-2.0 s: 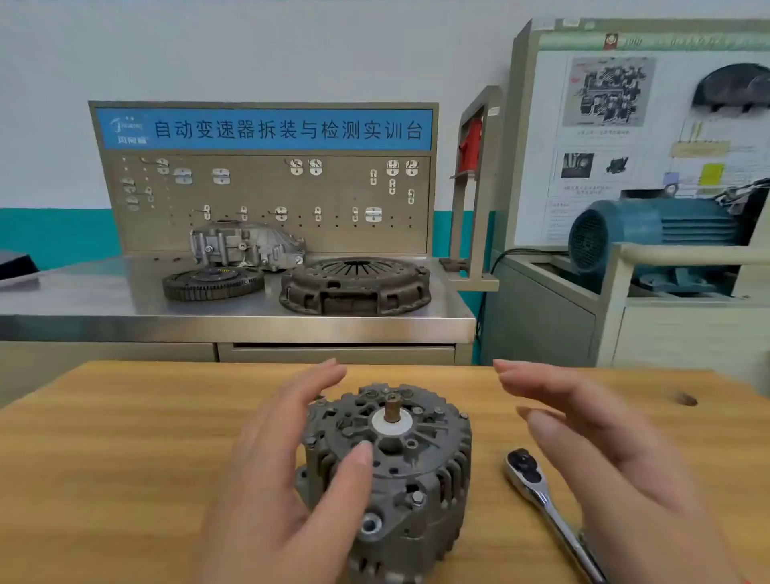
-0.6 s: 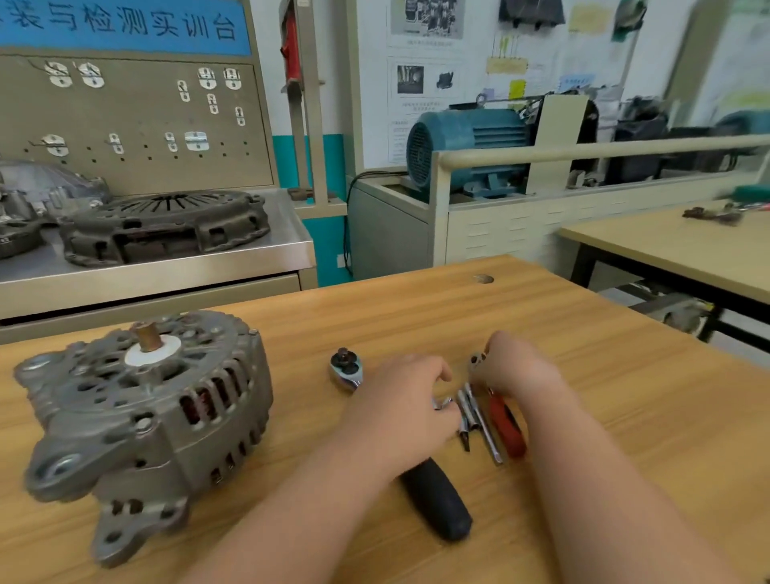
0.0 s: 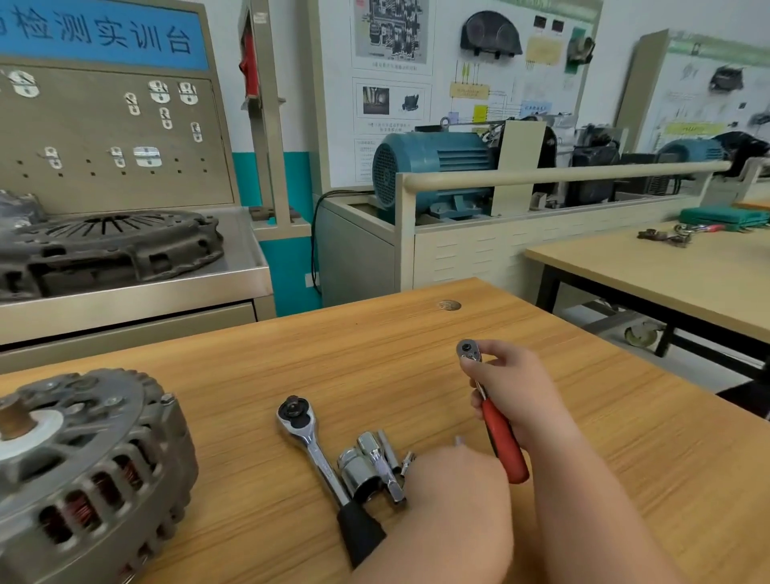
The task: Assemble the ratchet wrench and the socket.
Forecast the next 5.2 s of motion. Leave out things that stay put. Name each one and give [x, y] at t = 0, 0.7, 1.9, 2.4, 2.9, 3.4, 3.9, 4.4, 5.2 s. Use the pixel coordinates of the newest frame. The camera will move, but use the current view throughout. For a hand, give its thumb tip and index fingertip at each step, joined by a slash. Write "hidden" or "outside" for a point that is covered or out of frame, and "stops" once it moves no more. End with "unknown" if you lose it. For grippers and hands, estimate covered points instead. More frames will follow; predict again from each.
red-handled ratchet wrench: [493, 415] [506, 403] [447, 426] [438, 432] [427, 438] [422, 440] [443, 439] [489, 421] [494, 420]
long chrome extension bar: [460, 448] [430, 377] [364, 352] [362, 359] [349, 361] [355, 367] [405, 344] [467, 319] [471, 319]
left hand: [455, 476]/[457, 467] [438, 407]/[420, 362] [353, 355]/[368, 364] [375, 351]/[384, 339] [356, 357]/[369, 362] [372, 357]/[380, 353] [387, 352]/[367, 302] [374, 417]/[383, 408] [401, 471]/[399, 428]
right hand: [461, 359]/[461, 343] [481, 314]/[475, 321] [441, 323]/[449, 343] [426, 335]/[432, 348] [413, 341]/[421, 356] [406, 341]/[409, 354] [435, 340]/[445, 355] [494, 323]/[499, 332] [501, 318]/[500, 328]

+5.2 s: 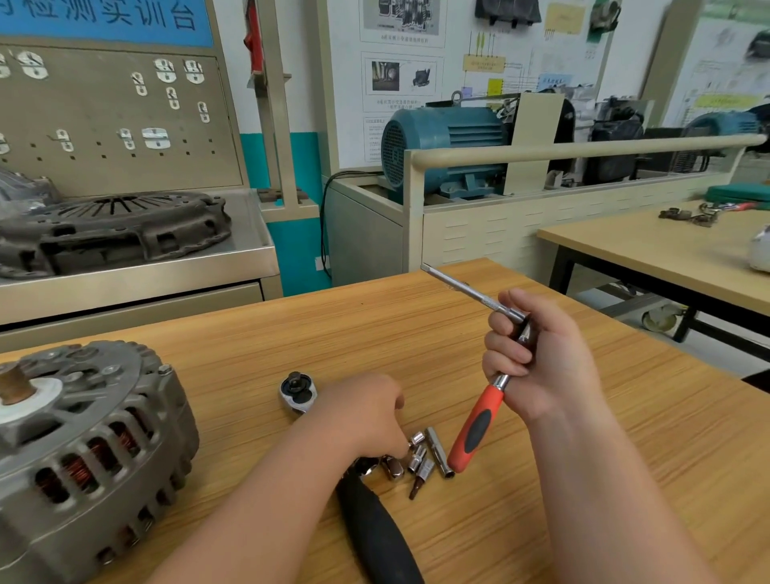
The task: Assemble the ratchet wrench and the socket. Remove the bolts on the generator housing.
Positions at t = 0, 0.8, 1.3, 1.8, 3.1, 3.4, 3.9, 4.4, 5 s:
red-handled ratchet wrench: [493, 395] [484, 400] [463, 422] [459, 421] [421, 434] [426, 420] [315, 294] outside outside
long chrome extension bar: [473, 293] [461, 308] [409, 322] [405, 321] [376, 334] [377, 311] [160, 250] outside outside
chrome deep socket: hidden [383, 331] [337, 318] [321, 287] [303, 317] [296, 283] [40, 309] outside outside
left hand: [402, 446]/[401, 405] [380, 346]/[391, 324] [348, 324]/[354, 306] [333, 285]/[325, 281] [318, 308]/[315, 303] [317, 277]/[318, 274] [87, 297]/[78, 340] outside outside/[9, 457]
right hand: [504, 292]/[504, 303] [483, 311]/[491, 324] [439, 321]/[450, 327] [435, 325]/[446, 331] [393, 339]/[404, 340] [407, 313]/[414, 325] [212, 196]/[223, 185] outside outside

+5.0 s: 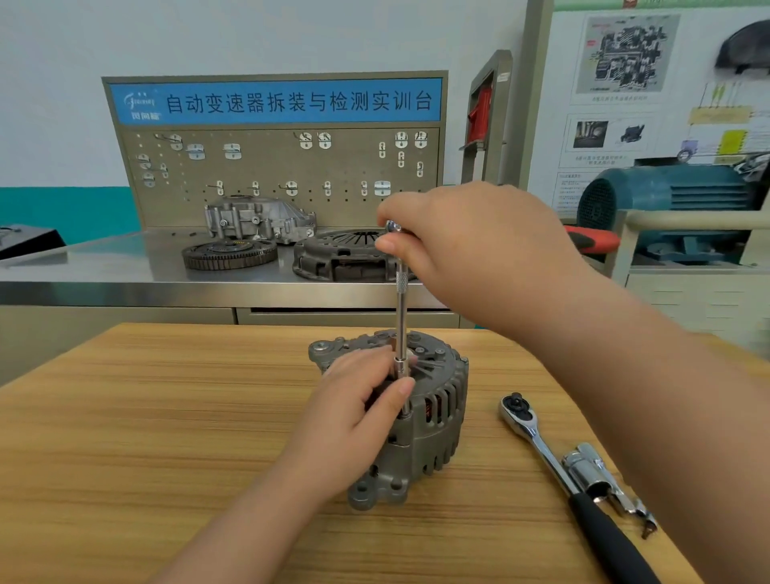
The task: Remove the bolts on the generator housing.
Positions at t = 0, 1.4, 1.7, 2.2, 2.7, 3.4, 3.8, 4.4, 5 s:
red-handled ratchet wrench: [511, 235] [711, 355] outside outside outside outside outside [696, 360] [700, 354]
long chrome extension bar: [401, 303] [644, 343] [733, 351] [726, 353] [719, 356] [715, 355] [717, 336] [624, 317] [622, 308]
chrome deep socket: [402, 385] [558, 434] [612, 438] [618, 459] [626, 454] [622, 452] stops
chrome deep socket: [682, 513] [682, 513] [682, 513] [682, 513] [682, 513] [682, 519] [626, 441] [543, 323] [556, 319]
left hand: [414, 377]/[416, 385] [576, 430]/[571, 438] [618, 433]/[626, 429] [633, 458]/[625, 450] [625, 444]/[632, 444] [704, 536]/[690, 481] [717, 410]/[721, 397] [532, 311]/[548, 321] [549, 319]/[549, 320]
right hand: [373, 219]/[387, 219] [648, 292]/[662, 309] [730, 303]/[761, 319] [722, 307]/[753, 323] [716, 310]/[743, 324] [708, 309]/[738, 324] [724, 291]/[758, 311] [648, 275]/[660, 302] [666, 280]/[672, 300]

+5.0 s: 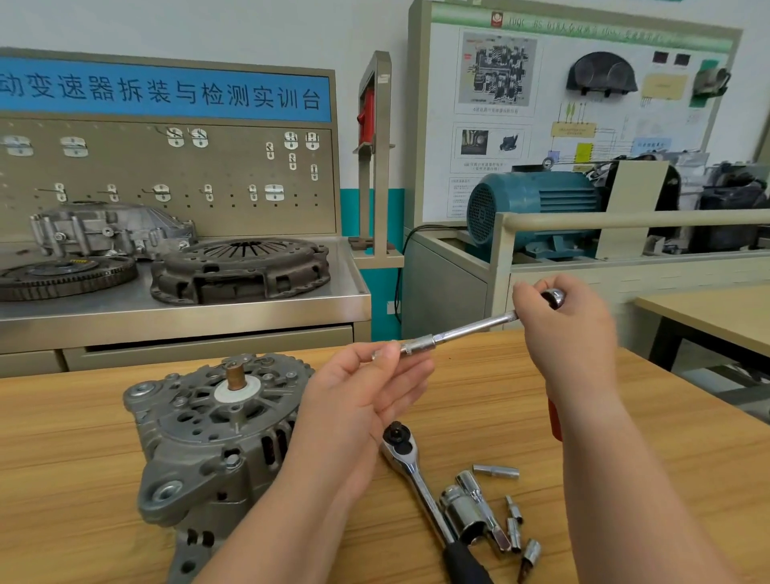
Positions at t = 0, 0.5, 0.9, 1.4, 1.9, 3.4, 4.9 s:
gray metal generator: [219, 452] [219, 452] [219, 452] [219, 452] [219, 452] [219, 452] [199, 432]
red-handled ratchet wrench: [555, 367] [540, 367] [474, 346] [340, 247] [347, 257] [250, 232] [241, 217]
long chrome extension bar: [479, 325] [463, 323] [384, 321] [233, 333] [228, 342] [190, 331] [246, 338]
chrome deep socket: [407, 348] [389, 346] [311, 360] [235, 428] [237, 427] [205, 443] [272, 426]
left hand: [398, 349]/[404, 347] [384, 341]/[385, 346] [306, 360]/[312, 366] [251, 421]/[238, 424] [250, 422]/[217, 435] [214, 386]/[254, 391] [279, 451]/[299, 378]
right hand: [521, 289]/[527, 311] [506, 298]/[513, 309] [424, 272]/[433, 287] [201, 241]/[219, 243] [218, 226]/[222, 213] [104, 255]/[140, 254] [163, 214]/[197, 271]

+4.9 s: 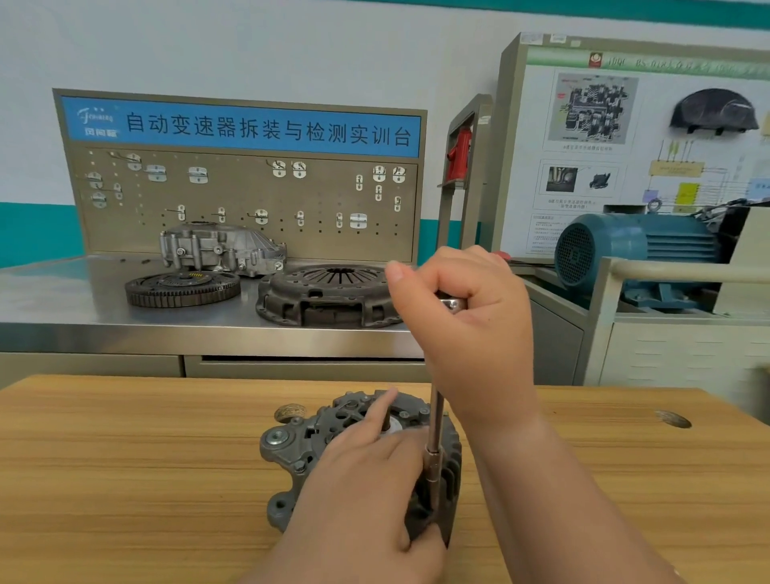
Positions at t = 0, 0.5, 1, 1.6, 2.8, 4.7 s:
gray metal generator: [367, 476] [365, 489] [381, 515] stops
red-handled ratchet wrench: [475, 279] [398, 278] [535, 307] [375, 289] [421, 281] [494, 295]
long chrome extension bar: [437, 391] [423, 397] [424, 393] [424, 388] [421, 381] hidden
chrome deep socket: [433, 479] [415, 482] [414, 486] [414, 491] [411, 489] hidden
left hand: [447, 511]/[458, 431] [445, 521]/[455, 438] [422, 450]/[466, 472] [437, 445]/[444, 473] [432, 441]/[446, 448] [440, 456]/[446, 484]
right hand: [393, 269]/[431, 329] [386, 269]/[427, 325] [417, 273]/[407, 314] [399, 262]/[403, 326] [428, 292]/[393, 303] [424, 298]/[390, 320]

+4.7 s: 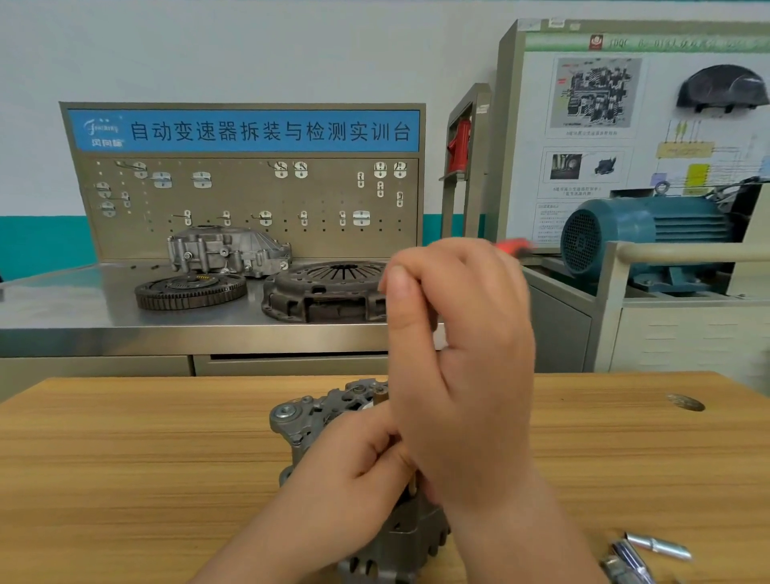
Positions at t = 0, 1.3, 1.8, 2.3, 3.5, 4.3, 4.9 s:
red-handled ratchet wrench: [475, 267] [399, 269] [430, 274] [480, 268] [490, 275] [514, 278] [487, 267]
long chrome extension bar: hidden [416, 365] [422, 364] [409, 364] [404, 360] [401, 357] [396, 354]
left hand: [433, 434]/[441, 462] [424, 419]/[442, 444] [427, 416]/[443, 436] [424, 423]/[438, 431] [422, 420]/[433, 437] [415, 413]/[429, 428] [412, 407]/[431, 424]
right hand: [406, 273]/[375, 298] [431, 277]/[382, 273] [433, 281]/[392, 282] [411, 279]/[372, 251] [461, 245]/[402, 236] [443, 250]/[399, 225] [431, 260]/[380, 239]

